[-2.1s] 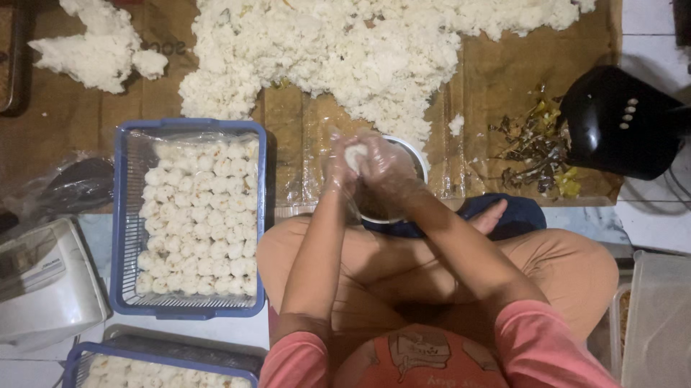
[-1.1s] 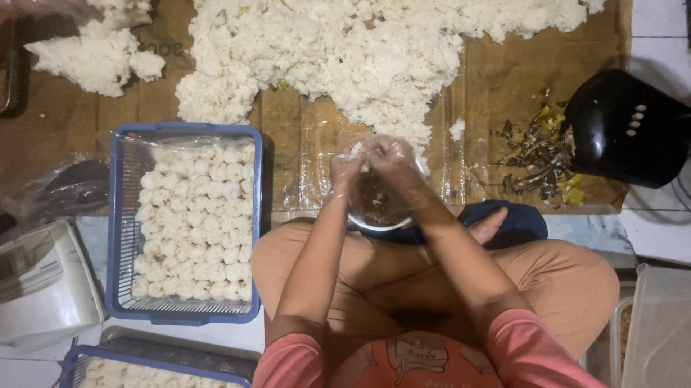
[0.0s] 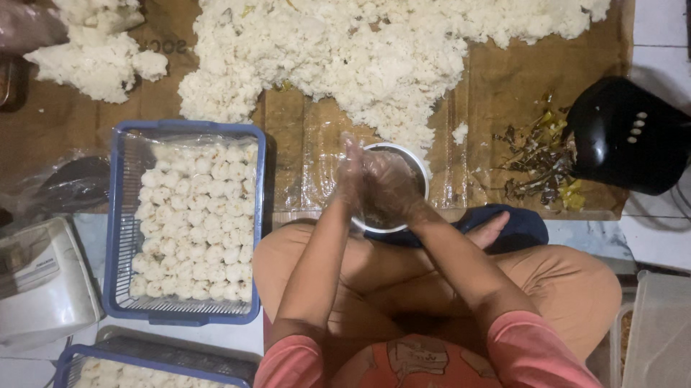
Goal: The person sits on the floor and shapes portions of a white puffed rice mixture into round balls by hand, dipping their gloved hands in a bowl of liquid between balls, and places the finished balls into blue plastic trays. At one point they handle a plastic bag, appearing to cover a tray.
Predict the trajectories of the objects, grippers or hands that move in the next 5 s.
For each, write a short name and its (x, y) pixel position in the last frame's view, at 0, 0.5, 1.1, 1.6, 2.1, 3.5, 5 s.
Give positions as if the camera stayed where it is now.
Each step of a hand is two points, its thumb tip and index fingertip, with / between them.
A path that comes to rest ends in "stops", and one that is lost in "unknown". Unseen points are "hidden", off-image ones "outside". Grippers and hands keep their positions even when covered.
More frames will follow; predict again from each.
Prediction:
left hand: (350, 145)/(368, 154) (365, 137)/(372, 136) (219, 148)/(222, 137) (208, 141)/(207, 146) (225, 125)/(212, 134) (365, 139)/(365, 136) (359, 144)/(356, 134)
right hand: (359, 169)/(356, 157) (384, 142)/(379, 133) (392, 135)/(395, 113) (442, 161)/(428, 128) (425, 145)/(423, 135) (424, 129)/(423, 125) (369, 191)/(384, 187)

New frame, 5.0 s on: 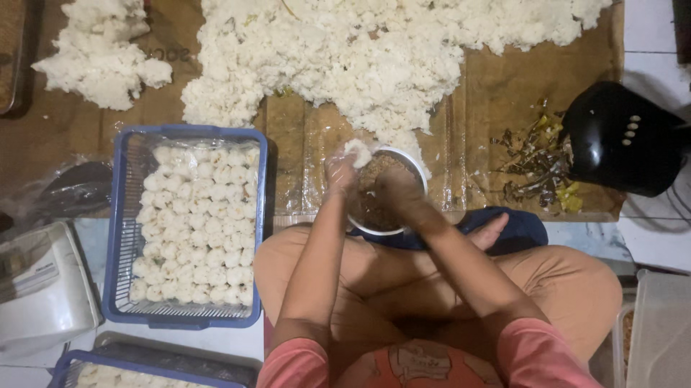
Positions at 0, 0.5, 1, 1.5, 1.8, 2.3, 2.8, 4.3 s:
left hand: (358, 149)/(355, 140) (369, 156)/(368, 136) (346, 143)/(367, 148) (353, 146)/(361, 148) (345, 135)/(362, 142) (357, 151)/(359, 149) (349, 143)/(359, 149) (312, 140)/(307, 125)
right hand: (369, 196)/(384, 192) (371, 159)/(370, 156) (358, 175)/(355, 161) (367, 144)/(364, 147) (366, 157)/(357, 134) (362, 167)/(352, 153) (360, 171)/(357, 165) (440, 124)/(441, 135)

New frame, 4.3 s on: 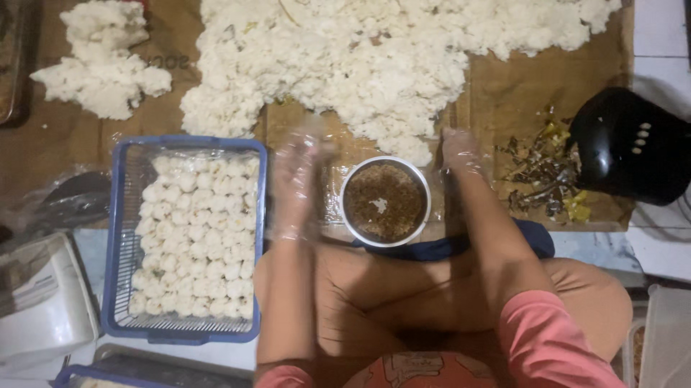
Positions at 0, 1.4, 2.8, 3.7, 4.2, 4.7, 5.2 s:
white rice ball: hidden (357, 175) (363, 164) hidden hidden (356, 164) (370, 168)
left hand: (313, 149)/(308, 134) (344, 151)/(373, 151) (348, 150)/(368, 146) (362, 155)/(371, 154) (344, 148)/(355, 149) (347, 148)/(363, 156) (358, 169)/(361, 172)
right hand: (443, 128)/(444, 140) (350, 186)/(349, 173) (377, 161)/(373, 154) (366, 166)/(358, 157) (357, 176)/(349, 161) (384, 179)/(366, 165) (383, 165)/(380, 159)

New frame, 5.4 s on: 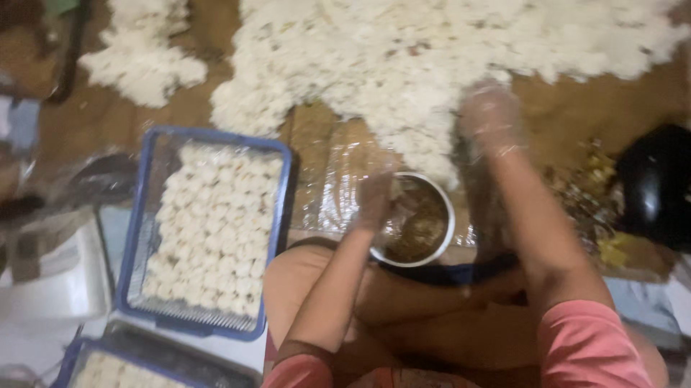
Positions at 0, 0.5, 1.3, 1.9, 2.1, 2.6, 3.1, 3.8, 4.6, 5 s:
white rice ball: hidden hidden hidden hidden hidden (379, 184) (381, 168) (386, 176) hidden hidden
left hand: (394, 185)/(393, 169) (262, 159)/(250, 149) (220, 148)/(208, 153) (370, 184)/(386, 161) (380, 159)/(382, 155) (375, 157)/(389, 158) (384, 165)/(378, 160) (378, 165)/(389, 157) (372, 156)/(393, 165) (378, 155)/(395, 172)
right hand: (470, 105)/(472, 107) (485, 137)/(486, 129) (466, 157)/(462, 149) (455, 156)/(453, 141) (458, 166)/(455, 157) (379, 192)/(378, 179) (386, 220)/(388, 215) (394, 186)/(394, 177) (381, 192)/(376, 181) (390, 181)/(388, 166)

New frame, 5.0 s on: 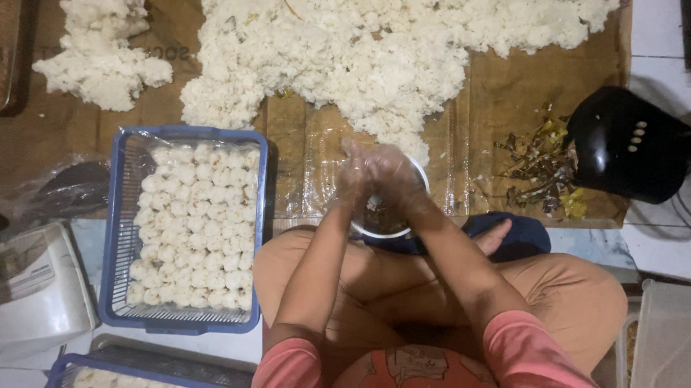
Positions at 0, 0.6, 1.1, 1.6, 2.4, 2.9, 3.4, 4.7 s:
white rice ball: hidden hidden hidden hidden hidden (440, 118) hidden (354, 157)
left hand: (353, 142)/(371, 158) (352, 140)/(360, 148) (341, 141)/(362, 154) (359, 162)/(360, 156) (177, 161)/(165, 155) (211, 148)/(199, 146) (363, 161)/(358, 155) (359, 151)/(355, 142)
right hand: (368, 165)/(365, 151) (363, 173)/(355, 163) (377, 158)/(368, 149) (363, 178)/(356, 168) (443, 136)/(438, 132) (439, 134)/(443, 118) (423, 124)/(424, 112) (363, 207)/(366, 201)

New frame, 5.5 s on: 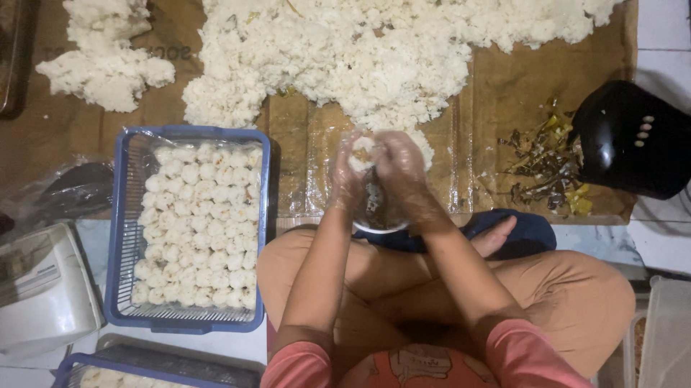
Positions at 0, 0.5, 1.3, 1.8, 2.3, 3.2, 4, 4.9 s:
white rice ball: (363, 153) (363, 164) (370, 155) (365, 157) (360, 160) (176, 153) hidden hidden
left hand: (353, 140)/(365, 128) (360, 150)/(368, 146) (352, 145)/(360, 147) (348, 141)/(354, 144) (346, 144)/(365, 149) (163, 155)/(161, 152) (231, 126)/(204, 118) (341, 139)/(353, 143)
right hand: (379, 150)/(376, 148) (380, 165)/(370, 158) (365, 140)/(364, 123) (365, 175)/(344, 157) (387, 155)/(376, 144) (440, 150)/(441, 141) (439, 152)/(442, 151) (348, 167)/(344, 146)

